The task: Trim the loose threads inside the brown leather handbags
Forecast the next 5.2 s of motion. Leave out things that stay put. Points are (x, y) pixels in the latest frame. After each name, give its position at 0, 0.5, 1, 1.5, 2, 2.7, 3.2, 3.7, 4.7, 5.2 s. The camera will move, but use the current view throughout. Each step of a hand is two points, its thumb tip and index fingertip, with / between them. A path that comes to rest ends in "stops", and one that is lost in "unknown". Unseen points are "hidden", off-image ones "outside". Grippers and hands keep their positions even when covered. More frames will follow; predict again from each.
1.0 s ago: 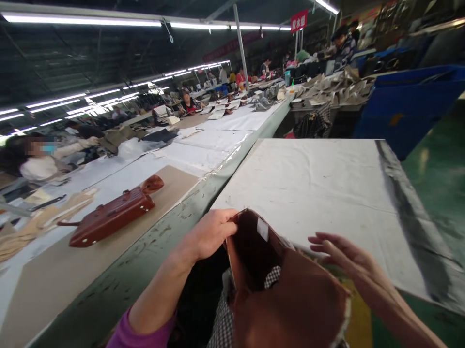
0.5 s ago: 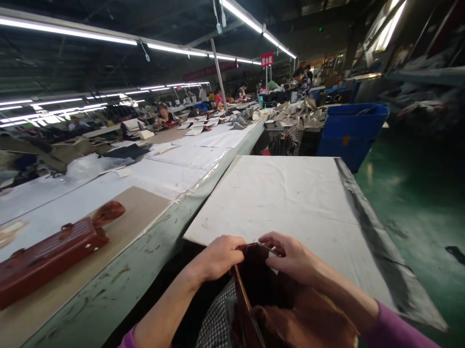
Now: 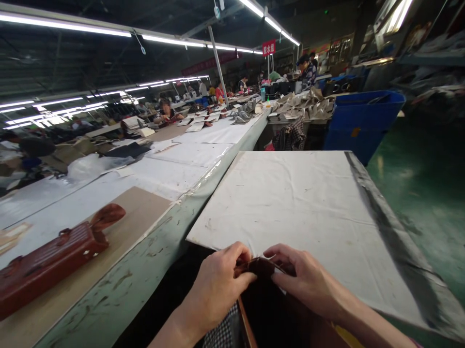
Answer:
brown leather handbag with checkered lining: (272, 311) (272, 320) (278, 326) (282, 332) (285, 327) (291, 331) (295, 332) (291, 335) stops
left hand: (252, 275)/(250, 270) (255, 271)/(260, 277) (257, 273)/(264, 283) (258, 279)/(264, 291) (263, 280)/(271, 280) (267, 279)/(272, 293) (271, 277)/(278, 291) (268, 278)/(279, 290) (267, 281)/(270, 280) (271, 282)/(270, 281)
right hand: (278, 277)/(262, 262) (278, 285)/(263, 270) (285, 291)/(269, 277) (283, 288)/(271, 271) (288, 287)/(276, 274) (290, 286)/(279, 280) (293, 286)/(279, 276) (284, 275)/(279, 279) (286, 281)/(282, 288) (283, 279)/(284, 286)

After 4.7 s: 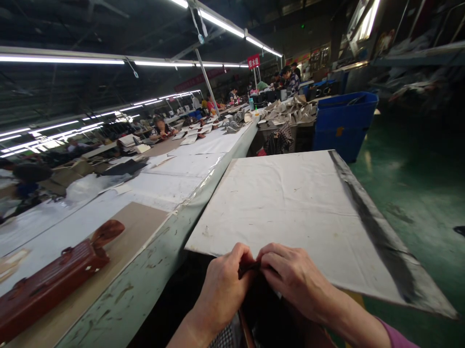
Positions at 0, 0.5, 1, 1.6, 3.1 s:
brown leather handbag with checkered lining: (269, 311) (269, 312) (268, 315) (270, 322) (262, 300)
left hand: (251, 271)/(253, 269) (254, 271)/(252, 270) (254, 272)/(258, 275) (257, 273)/(262, 280) (253, 265)/(258, 270)

